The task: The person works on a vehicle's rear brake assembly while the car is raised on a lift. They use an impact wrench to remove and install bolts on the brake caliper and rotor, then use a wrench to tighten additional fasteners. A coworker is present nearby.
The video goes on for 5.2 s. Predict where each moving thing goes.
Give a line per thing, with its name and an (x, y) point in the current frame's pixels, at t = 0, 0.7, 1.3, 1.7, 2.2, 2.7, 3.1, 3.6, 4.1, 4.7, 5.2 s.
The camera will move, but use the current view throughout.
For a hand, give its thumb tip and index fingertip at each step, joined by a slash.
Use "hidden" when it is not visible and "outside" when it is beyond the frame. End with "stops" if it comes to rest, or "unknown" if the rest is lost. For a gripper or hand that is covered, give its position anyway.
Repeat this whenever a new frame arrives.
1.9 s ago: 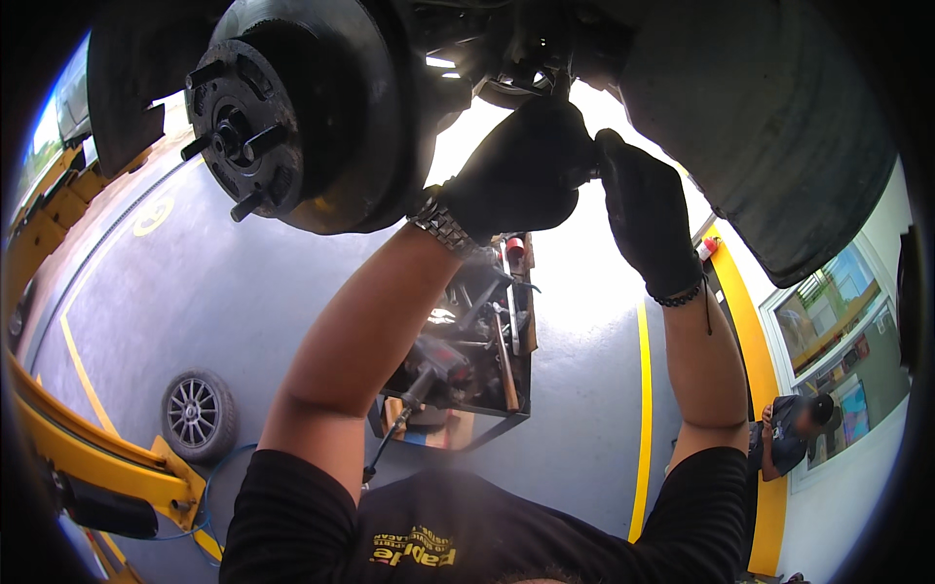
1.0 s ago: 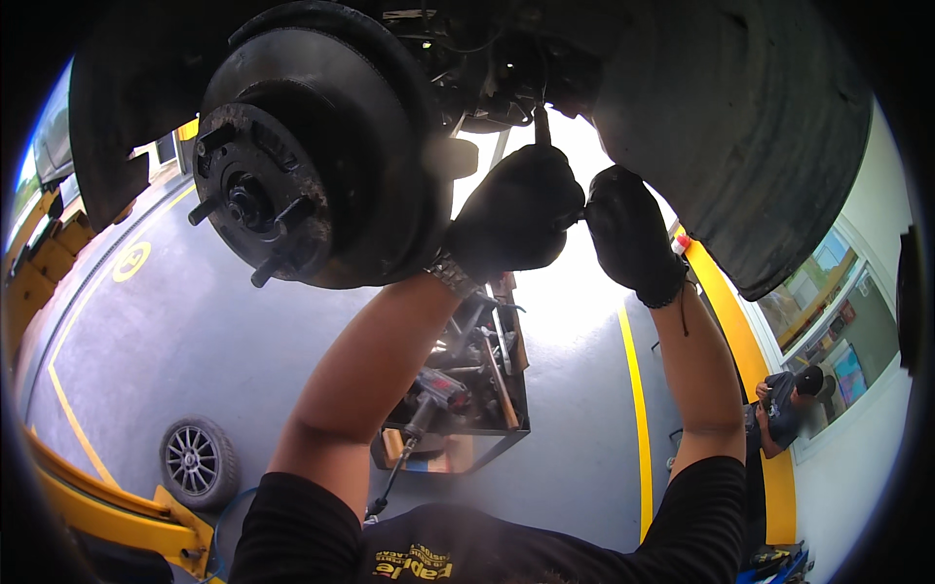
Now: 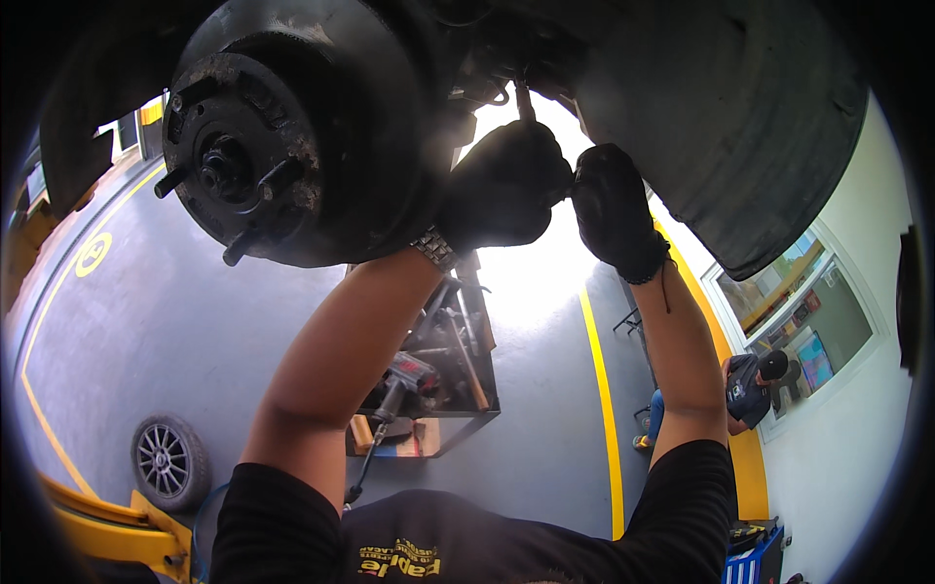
steering tie rod end: (533, 172) (533, 171) (525, 167) (523, 167) (524, 169) (525, 168) (528, 171) (526, 168) (527, 168) (521, 162) (515, 150)
left hand: (544, 187)/(549, 189) (538, 182)/(539, 188) (529, 184)/(535, 187) (527, 184)/(531, 185) (528, 186)/(535, 187) (527, 185)/(540, 186) (537, 187)/(548, 186) (535, 185)/(544, 186) (538, 183)/(546, 183) (538, 180)/(548, 183) (543, 192)/(554, 148)
right hand: (579, 185)/(575, 179) (569, 193)/(565, 172) (566, 182)/(561, 168) (578, 173)/(571, 168) (572, 185)/(570, 175) (576, 197)/(570, 176) (562, 189)/(563, 152) (573, 192)/(569, 164) (575, 193)/(573, 178) (566, 170)/(552, 143) (558, 161)/(544, 134)

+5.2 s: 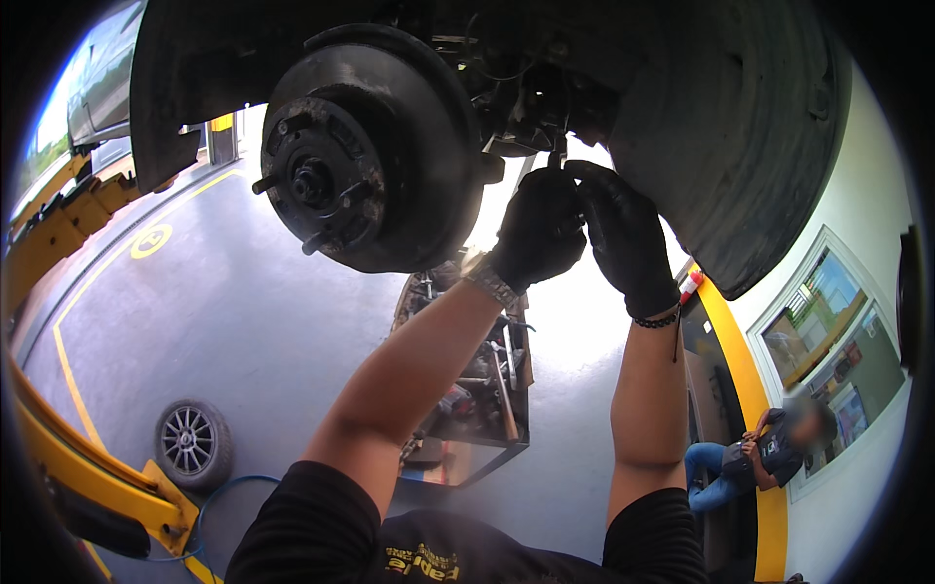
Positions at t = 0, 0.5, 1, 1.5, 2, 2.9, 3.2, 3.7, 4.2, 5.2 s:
brake rotor and hub assembly: (371, 153) (371, 153) (371, 153) (365, 151) (357, 159) (338, 146) (319, 145) (299, 133) (372, 163) (372, 163)
steering tie rod end: (552, 193) (529, 194) (498, 198) (481, 176) (466, 174) hidden hidden hidden hidden (541, 165)
left hand: (578, 232)/(587, 192) (555, 205)/(544, 179) (512, 274)/(490, 239) (376, 194)/(378, 110) (350, 147)/(349, 95) (326, 105)/(326, 64) (318, 86)/(318, 45) (285, 91)/(281, 54) (552, 163)/(559, 148) (541, 165)/(537, 149)
right hand: (586, 203)/(574, 178) (590, 213)/(587, 182) (519, 227)/(530, 184) (472, 180)/(468, 151) (455, 179)/(459, 150) (452, 173)/(442, 158) (436, 173)/(433, 167) (495, 187)/(492, 160) (548, 279)/(544, 255) (536, 181)/(503, 197)

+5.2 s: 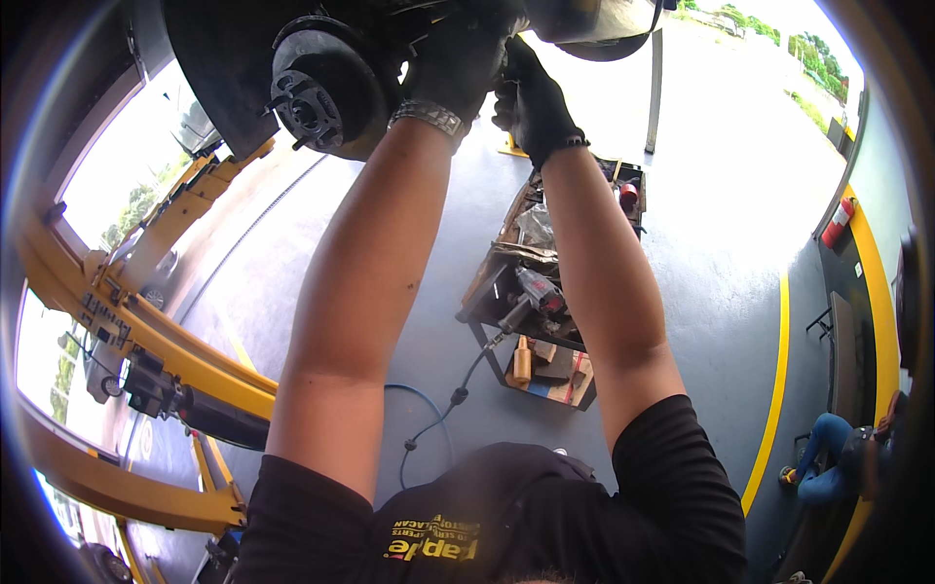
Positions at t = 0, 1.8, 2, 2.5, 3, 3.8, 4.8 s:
steering tie rod end: (504, 36) hidden hidden hidden (482, 45) (506, 72) (540, 90)
silver combination wrench: hidden hidden hidden hidden hidden (534, 134) (458, 113)
left hand: (492, 36)/(493, 25) (532, 42)/(529, 20) (537, 39)/(540, 24) (537, 17)/(549, 19) (472, 45)/(513, 61) (495, 47)/(519, 19) (578, 106)/(567, 71)
right hand: (513, 52)/(491, 76) (580, 248)/(578, 249) (582, 265)/(581, 264) (555, 231)/(558, 232) (568, 216)/(565, 216) (491, 80)/(489, 55) (454, 161)/(459, 137)

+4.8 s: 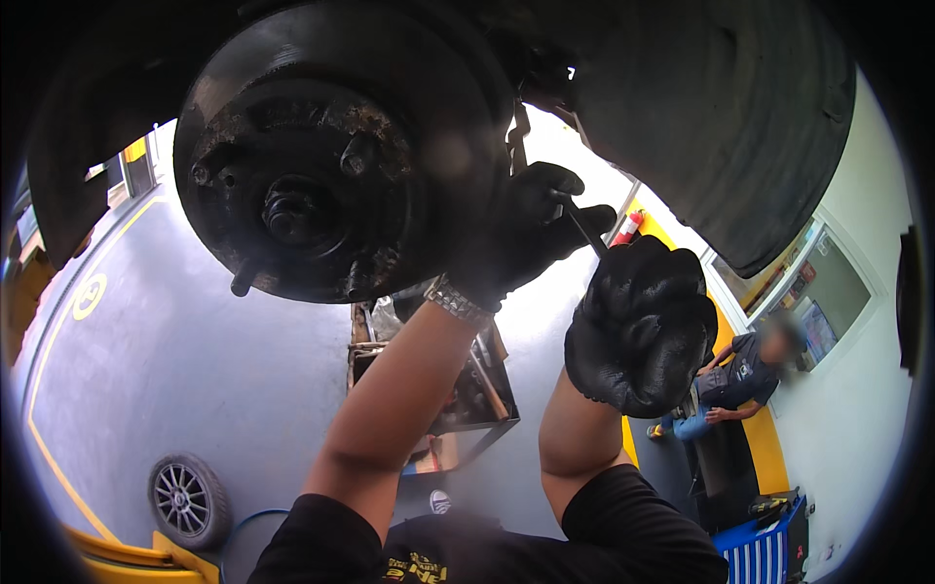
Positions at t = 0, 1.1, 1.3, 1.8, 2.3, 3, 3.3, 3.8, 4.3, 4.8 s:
steering tie rod end: (533, 201) (536, 184) (537, 181) (537, 169) (519, 158) hidden hidden hidden hidden (519, 159)
silver combination wrench: (621, 277) (615, 251) (597, 287) (622, 294) (671, 360) (628, 201) (644, 210) (651, 193) (626, 239) (603, 277)
left hand: (584, 230)/(573, 191) (583, 191)/(563, 183) (585, 192)/(567, 175) (617, 164)/(573, 186) (571, 143)/(552, 163) (561, 155)/(551, 151) (591, 146)/(575, 141) (591, 147)/(586, 149) (599, 151)/(574, 146) (567, 166)/(565, 136)
right hand: (648, 340)/(640, 312) (676, 252)/(637, 247) (571, 291)/(585, 268) (631, 246)/(619, 239) (668, 281)/(685, 322) (608, 233)/(600, 220) (639, 230)/(634, 217) (663, 213)/(655, 194) (625, 237)/(631, 234) (575, 308)/(581, 301)

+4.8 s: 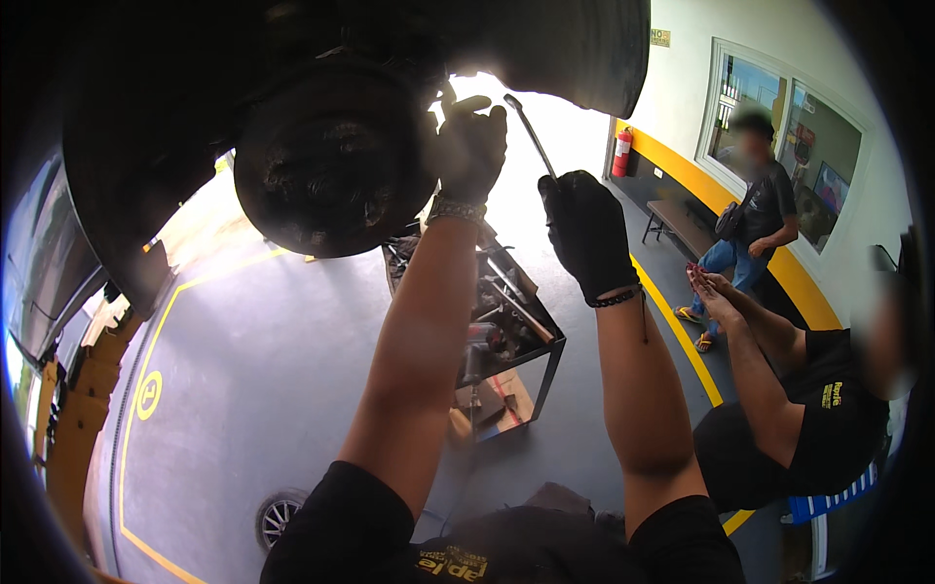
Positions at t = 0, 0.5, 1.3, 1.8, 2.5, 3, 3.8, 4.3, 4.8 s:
steering tie rod end: (460, 124) (460, 135) (460, 154) (462, 145) stops
silver combination wrench: (554, 178) (528, 327) hidden hidden hidden hidden hidden hidden hidden
left hand: (494, 114)/(485, 95) (467, 121)/(480, 111) (473, 156)/(454, 104) (459, 127)/(453, 101) (473, 142)/(447, 102) (475, 146)/(447, 103) (473, 159)/(452, 107) stops
right hand: (543, 209)/(546, 202) (523, 335)/(529, 345) (503, 323)/(512, 327) (530, 300)/(524, 303) (505, 115)/(491, 91) (489, 128)/(471, 112) (465, 127)/(476, 110) (477, 131)/(475, 113) (462, 131)/(471, 114)

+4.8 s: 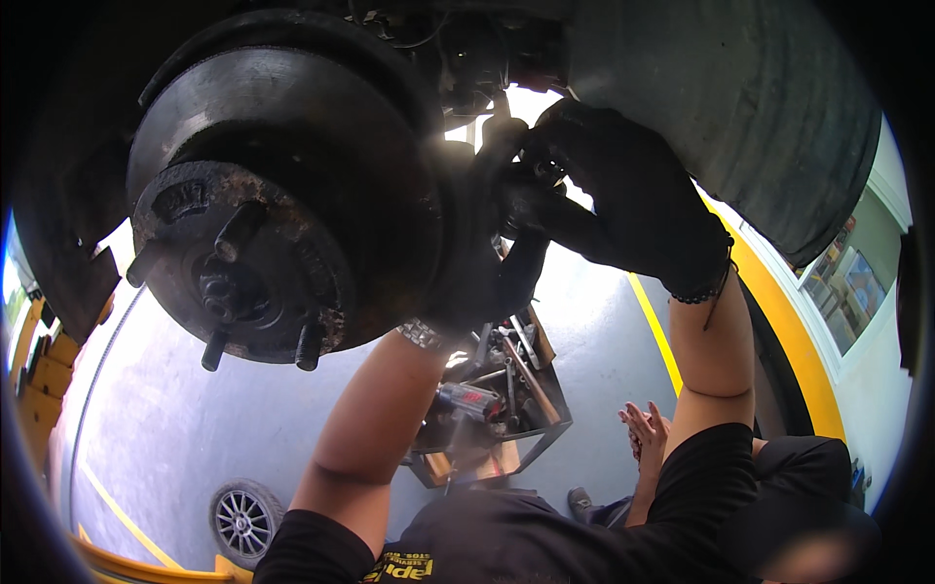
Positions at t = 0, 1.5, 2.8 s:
steering tie rod end: (514, 204) (493, 225) (463, 220)
left hand: (531, 217)/(519, 138) (521, 213)/(512, 149) (492, 240)/(446, 183)
right hand: (524, 187)/(545, 159) (520, 186)/(551, 169) (461, 216)/(460, 141)

